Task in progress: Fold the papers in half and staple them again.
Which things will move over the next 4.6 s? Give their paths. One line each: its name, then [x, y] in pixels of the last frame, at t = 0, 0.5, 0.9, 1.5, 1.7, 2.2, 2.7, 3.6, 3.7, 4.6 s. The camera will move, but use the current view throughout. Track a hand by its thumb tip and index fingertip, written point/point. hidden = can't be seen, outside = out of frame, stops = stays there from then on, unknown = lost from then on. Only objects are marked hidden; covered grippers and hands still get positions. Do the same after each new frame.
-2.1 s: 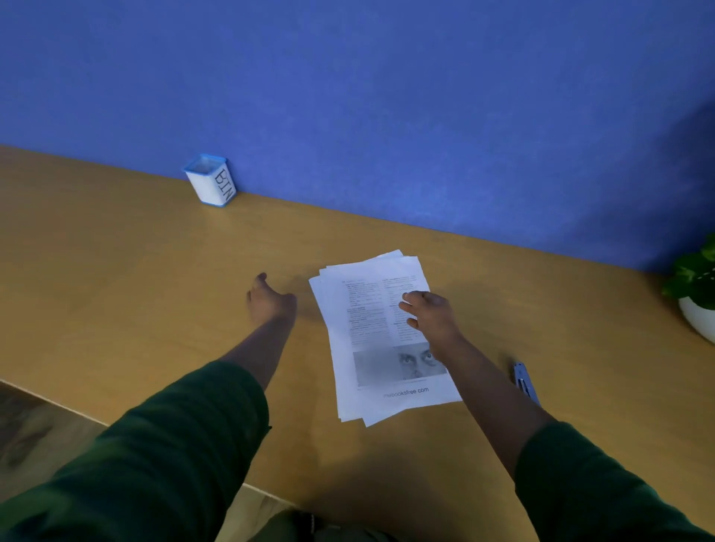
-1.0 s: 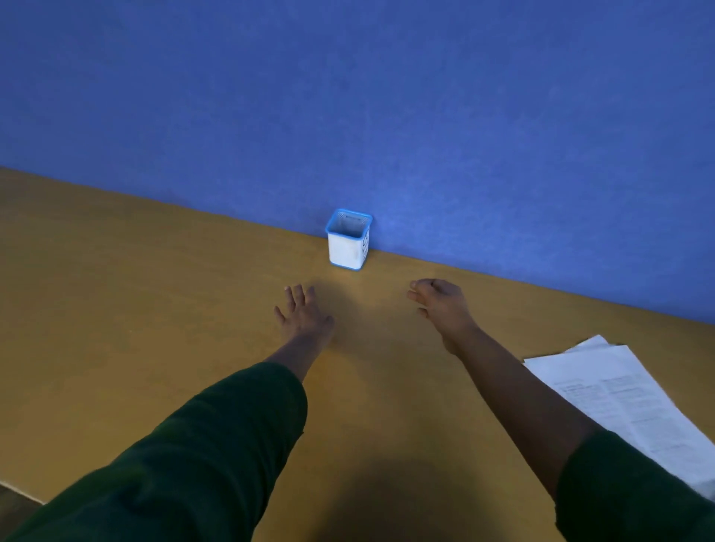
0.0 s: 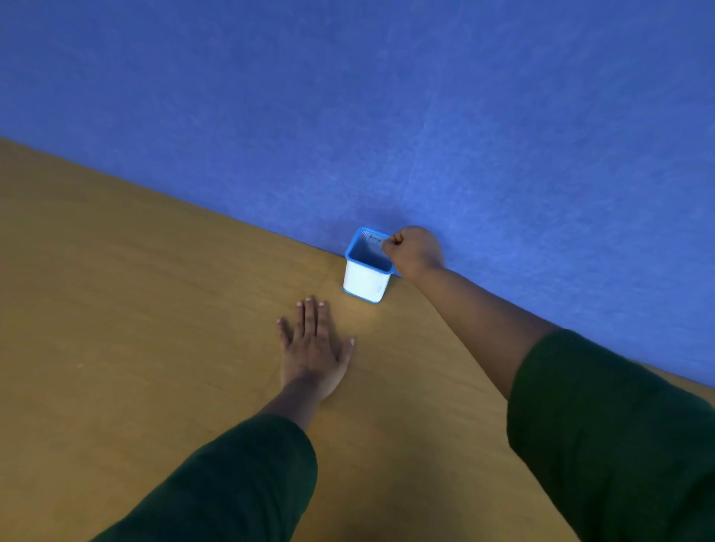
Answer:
left hand: [349, 334]/[317, 299] [348, 334]/[316, 299] [360, 349]/[325, 310] [483, 439]/[459, 396] [573, 500]/[539, 443] outside/[615, 494] [622, 497]/[588, 442] [623, 521]/[573, 468] [627, 523]/[572, 469] [664, 527]/[640, 519]
right hand: [391, 242]/[395, 254] [395, 244]/[399, 254] [432, 292]/[449, 278] [610, 434]/[609, 403] outside/[713, 467] outside outside outside outside outside

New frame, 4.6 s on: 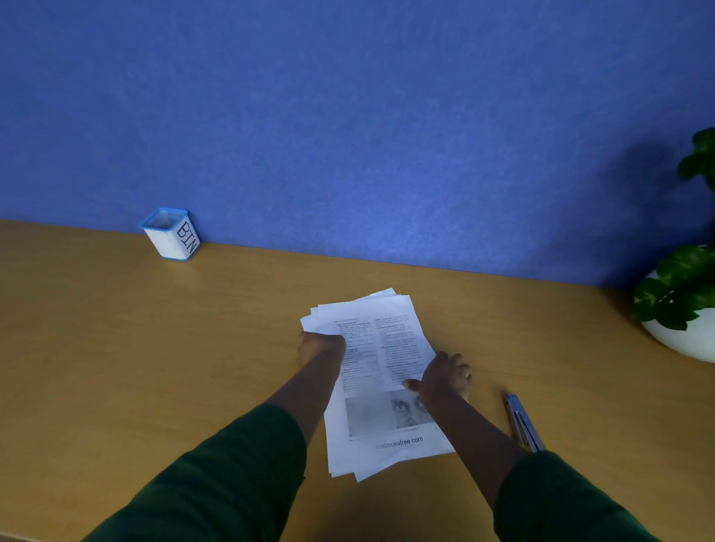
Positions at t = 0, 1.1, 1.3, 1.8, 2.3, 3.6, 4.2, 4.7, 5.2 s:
stack of printed white papers: [381, 378] [381, 378] [381, 378] [381, 378] [381, 378] [369, 320] [382, 314] stops
left hand: [339, 341]/[324, 340] [351, 332]/[349, 327] [342, 304]/[339, 297] [344, 256]/[350, 247] [352, 271]/[346, 254] [328, 318]/[328, 318] [300, 315]/[305, 305] [302, 315]/[306, 302] [304, 332]/[310, 320]
right hand: [404, 378]/[446, 360] [404, 373]/[446, 354] [418, 341]/[468, 334] [429, 293]/[427, 278] [419, 281]/[420, 267] [410, 355]/[411, 346] [438, 335]/[438, 322] [433, 330]/[438, 312] [433, 340]/[438, 322]

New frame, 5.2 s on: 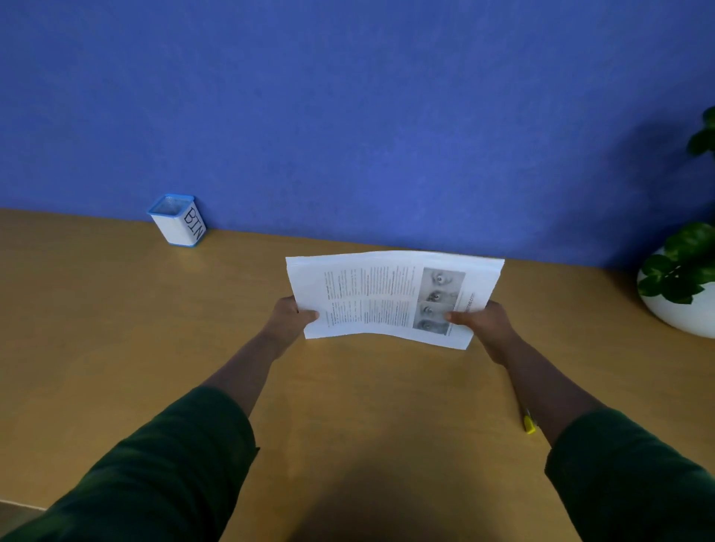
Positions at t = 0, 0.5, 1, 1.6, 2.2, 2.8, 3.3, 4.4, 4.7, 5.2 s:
stack of printed white papers: [391, 296] [398, 295] [388, 270] [410, 260] [388, 274] [386, 273] [418, 300] [423, 315] [435, 319] [453, 327]
yellow and metal stapler: [526, 416] [526, 416] [526, 416] [526, 416] [526, 416] [526, 416] [526, 416] [526, 416] [552, 409] [568, 413]
left hand: [315, 314]/[321, 302] [320, 318]/[330, 308] [342, 324]/[343, 314] [327, 294]/[325, 288] [346, 310]/[345, 293] [344, 317]/[345, 303] [362, 336]/[357, 332] [381, 376]/[376, 372] [390, 376]/[384, 372] [399, 383]/[394, 376]
right hand: [442, 319]/[448, 302] [447, 325]/[454, 309] [416, 312]/[417, 323] [429, 307]/[428, 302] [429, 304]/[427, 298] [426, 316]/[425, 309] [421, 345]/[426, 340] [474, 354]/[470, 360] [511, 373]/[532, 370] [516, 384]/[529, 393]

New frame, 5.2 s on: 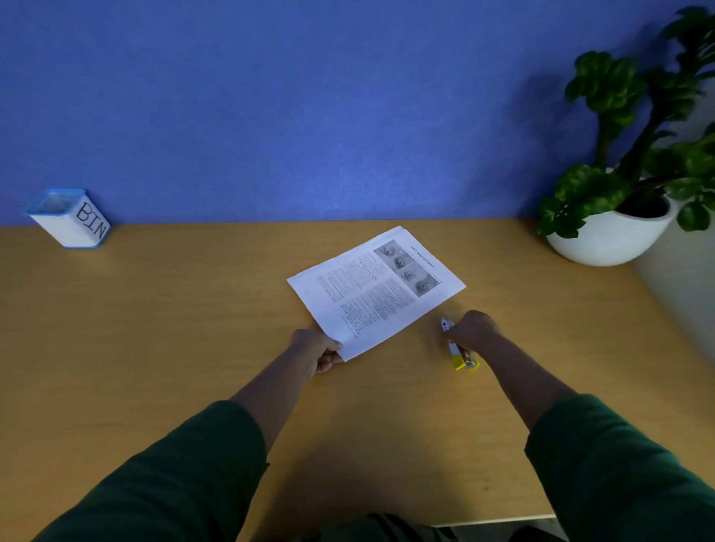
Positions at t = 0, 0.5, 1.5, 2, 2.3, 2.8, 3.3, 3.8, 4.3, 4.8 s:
stack of printed white papers: [375, 288] [367, 286] [367, 286] [366, 288] [366, 289] [366, 293] [360, 293] [360, 289] stops
yellow and metal stapler: [458, 344] [385, 300] [371, 300] [374, 329] [353, 382] [345, 374] [338, 371] [342, 368] [424, 326] [476, 328]
left hand: [341, 352]/[335, 346] [338, 354]/[333, 351] [328, 349]/[322, 345] [318, 345]/[314, 338] [319, 343]/[312, 340] [323, 346]/[318, 343] stops
right hand: [448, 333]/[459, 339] [391, 288]/[387, 298] [359, 302]/[366, 316] [366, 324]/[368, 337] [346, 346]/[341, 379] [337, 340]/[330, 363] [326, 339]/[322, 355] [327, 337]/[326, 352] [409, 320]/[418, 337] [463, 326]/[492, 331]

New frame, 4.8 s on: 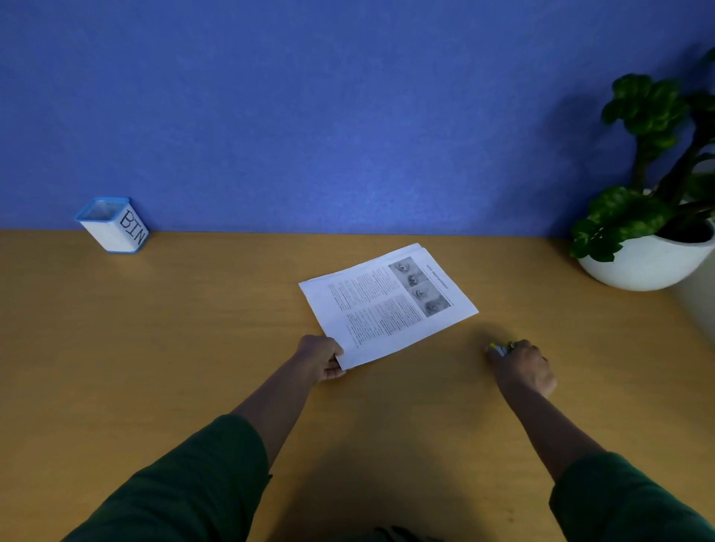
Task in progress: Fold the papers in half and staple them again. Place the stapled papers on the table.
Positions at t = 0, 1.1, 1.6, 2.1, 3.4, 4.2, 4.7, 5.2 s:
stack of printed white papers: [387, 302] [387, 302] [385, 292] [383, 211] [433, 295] [431, 299] [433, 291] [431, 292]
yellow and metal stapler: [503, 350] [516, 349] [544, 372] hidden hidden hidden hidden hidden
left hand: [343, 357]/[340, 351] [349, 362]/[344, 350] [333, 312]/[332, 306] [345, 137]/[373, 129] [384, 326]/[382, 323] unknown
right hand: [488, 347]/[518, 354] [506, 348]/[535, 354] [482, 322]/[512, 305] [431, 256]/[460, 236] [469, 316]/[468, 313] [478, 321]/[486, 305] [483, 315]/[489, 295] [492, 319]/[509, 288]

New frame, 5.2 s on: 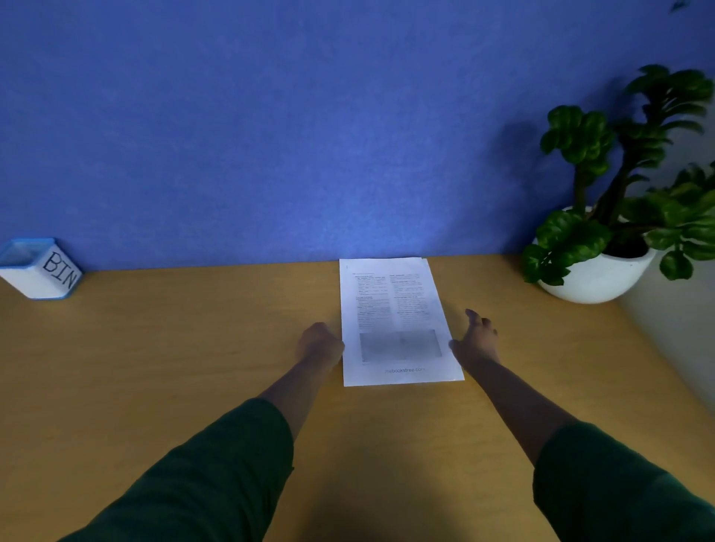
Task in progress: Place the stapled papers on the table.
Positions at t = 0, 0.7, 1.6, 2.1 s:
yellow and metal stapler: hidden [498, 385] [505, 325] [503, 326]
left hand: [333, 344]/[329, 341] [327, 354]/[300, 332] [307, 353]/[275, 336] [314, 352]/[282, 335]
right hand: [455, 345]/[470, 311] [486, 379]/[500, 380] [495, 325]/[508, 331] [495, 316]/[518, 308]

